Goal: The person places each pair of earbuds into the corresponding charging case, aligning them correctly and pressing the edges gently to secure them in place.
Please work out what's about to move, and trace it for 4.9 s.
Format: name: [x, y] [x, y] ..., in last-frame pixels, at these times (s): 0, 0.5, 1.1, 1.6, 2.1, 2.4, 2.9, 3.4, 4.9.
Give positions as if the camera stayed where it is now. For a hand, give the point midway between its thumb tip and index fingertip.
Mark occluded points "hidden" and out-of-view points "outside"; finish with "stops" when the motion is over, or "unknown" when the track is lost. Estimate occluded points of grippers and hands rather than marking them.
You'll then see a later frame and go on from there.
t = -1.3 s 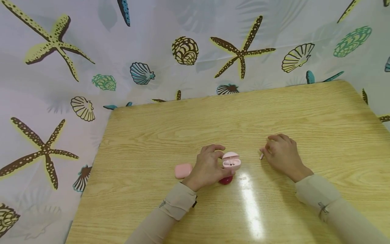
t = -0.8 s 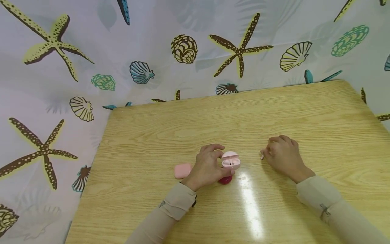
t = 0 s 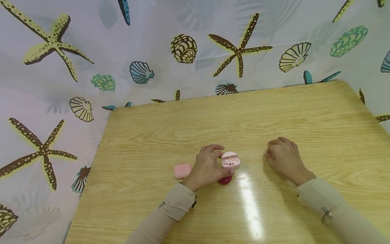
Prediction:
light pink earbud: [273, 160] [282, 163] [281, 160] [280, 163] [279, 165] [280, 164] [279, 163] [280, 163] [237, 161]
right hand: [265, 156] [273, 149] [279, 163] [274, 165] [277, 166] [278, 166] [276, 164] [277, 164] [238, 156]

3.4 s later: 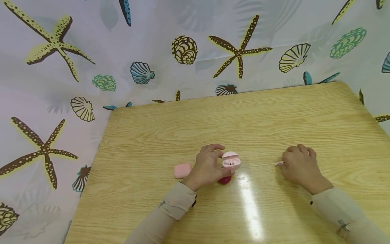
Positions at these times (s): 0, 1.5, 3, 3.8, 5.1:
light pink earbud: [280, 163] [236, 161] hidden hidden hidden
right hand: [276, 164] [237, 156] [235, 162] [232, 161] [231, 161]

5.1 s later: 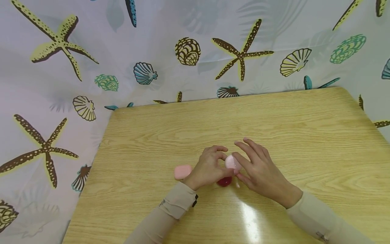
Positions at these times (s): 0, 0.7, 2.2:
left hand: [232, 166] [234, 158] [233, 164]

